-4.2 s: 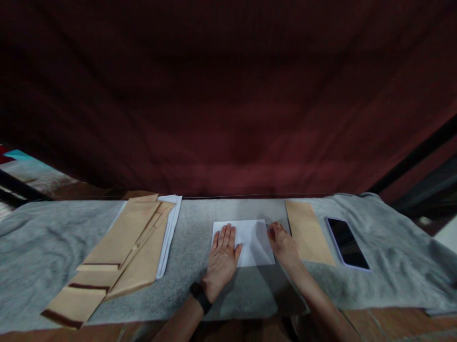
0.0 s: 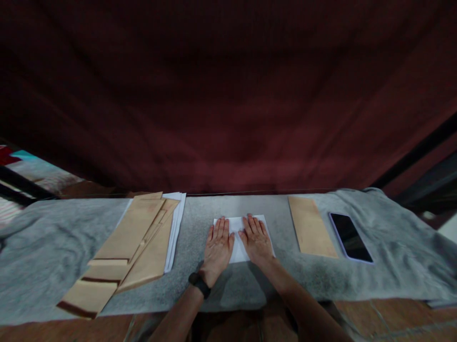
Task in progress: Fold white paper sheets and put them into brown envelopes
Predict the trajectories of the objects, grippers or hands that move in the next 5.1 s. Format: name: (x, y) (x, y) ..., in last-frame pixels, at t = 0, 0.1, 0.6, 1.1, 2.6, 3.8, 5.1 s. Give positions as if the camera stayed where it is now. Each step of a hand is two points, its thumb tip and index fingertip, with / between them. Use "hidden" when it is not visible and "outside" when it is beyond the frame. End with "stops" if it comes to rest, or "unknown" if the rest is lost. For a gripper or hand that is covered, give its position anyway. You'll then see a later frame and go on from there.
left hand: (230, 237)/(228, 222) (227, 237)/(224, 222) (238, 242)/(237, 225) (233, 244)/(227, 228) (223, 232)/(220, 229) (216, 237)/(212, 215) (230, 243)/(229, 226)
right hand: (241, 233)/(244, 220) (243, 233)/(247, 219) (248, 233)/(253, 219) (254, 233)/(263, 218) (234, 257)/(237, 232) (268, 241)/(267, 226) (241, 241)/(243, 225)

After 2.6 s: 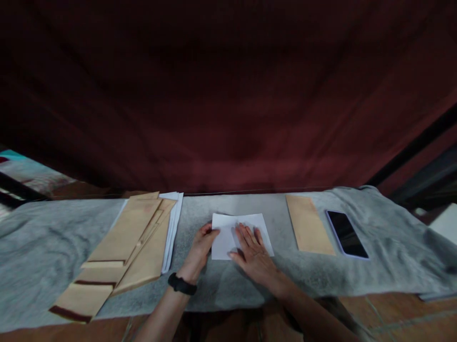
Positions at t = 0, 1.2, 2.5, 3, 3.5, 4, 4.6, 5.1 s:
left hand: (221, 231)/(218, 228) (215, 236)/(210, 214) (228, 242)/(227, 225) (232, 242)/(230, 225) (232, 240)/(228, 225) stops
right hand: (233, 256)/(235, 231) (267, 239)/(265, 224) (240, 240)/(241, 224) (244, 239)/(247, 223) (248, 238)/(251, 223) (263, 229)/(263, 221) (266, 230)/(266, 232) (261, 229)/(261, 225)

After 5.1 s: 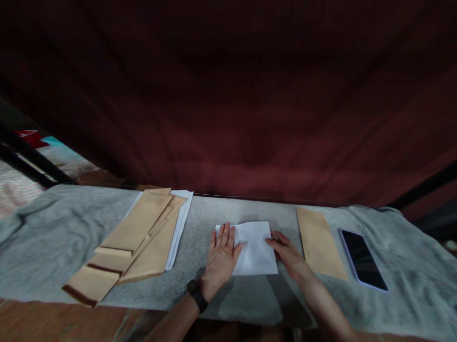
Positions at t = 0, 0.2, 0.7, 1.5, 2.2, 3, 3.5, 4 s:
folded white paper sheet: (245, 249) (247, 244) (230, 222) (244, 249) stops
left hand: (241, 246)/(234, 229) (263, 272)/(257, 235) (215, 224)/(224, 221) (219, 250)/(218, 230) (245, 252)/(246, 235) (233, 246)/(230, 228) stops
right hand: (269, 240)/(268, 234) (269, 237)/(269, 232) (267, 231)/(259, 231) (269, 246)/(264, 238) (271, 248)/(265, 237) (245, 246)/(248, 230) (255, 247)/(263, 231) (242, 256)/(243, 238)

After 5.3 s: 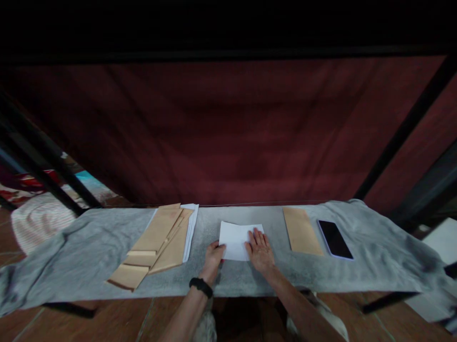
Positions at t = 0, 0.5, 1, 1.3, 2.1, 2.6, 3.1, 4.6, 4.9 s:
folded white paper sheet: (241, 241) (252, 223) (247, 238) (243, 243) (240, 247) stops
left hand: (228, 243)/(226, 244) (227, 229)/(233, 229) unknown
right hand: (247, 245)/(250, 233) (261, 231)/(254, 223) (266, 237)/(265, 233) (265, 249)/(263, 235) (248, 239)/(246, 232) (245, 238)/(243, 230) (248, 236)/(245, 229) (252, 243)/(259, 231) (252, 243)/(258, 231)

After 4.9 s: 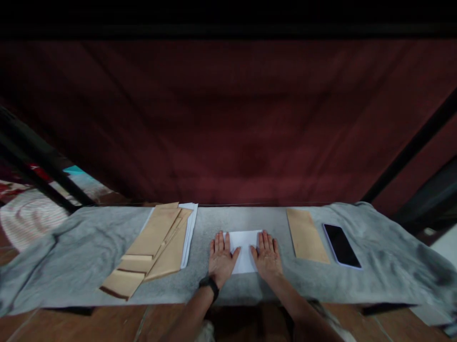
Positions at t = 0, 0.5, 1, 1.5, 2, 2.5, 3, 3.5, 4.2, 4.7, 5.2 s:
left hand: (237, 249)/(227, 236) (240, 272)/(238, 252) (234, 268)/(235, 255) (237, 273)/(237, 259) (248, 256)/(248, 243) (229, 251)/(225, 237) (229, 251)/(225, 237) (230, 250)/(226, 236) (234, 255)/(231, 240) (235, 257)/(231, 242) (249, 253)/(246, 239)
right hand: (254, 247)/(260, 234) (254, 247)/(260, 234) (253, 246)/(259, 234) (255, 249)/(260, 236) (248, 270)/(244, 255) (252, 262)/(253, 247) (248, 251)/(250, 237) (265, 263)/(267, 247) (264, 261)/(266, 246) (252, 264)/(254, 249) (260, 267)/(262, 250)

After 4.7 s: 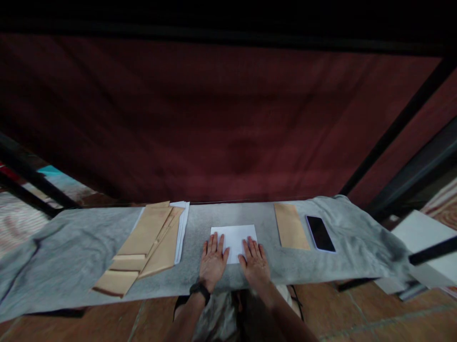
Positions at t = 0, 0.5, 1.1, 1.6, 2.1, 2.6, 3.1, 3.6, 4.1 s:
left hand: (226, 251)/(223, 237) (240, 247)/(237, 234) (226, 249)/(221, 236) (227, 259)/(226, 244) (236, 265)/(231, 242) (220, 249)/(226, 244) (212, 270)/(212, 252) (233, 262)/(230, 247) (233, 250)/(232, 238)
right hand: (243, 256)/(244, 242) (249, 258)/(252, 242) (249, 259)/(251, 243) (257, 244)/(255, 242) (248, 243)/(246, 243) (248, 246)/(247, 244) (255, 254)/(255, 242) (248, 251)/(248, 237) (238, 253)/(234, 240)

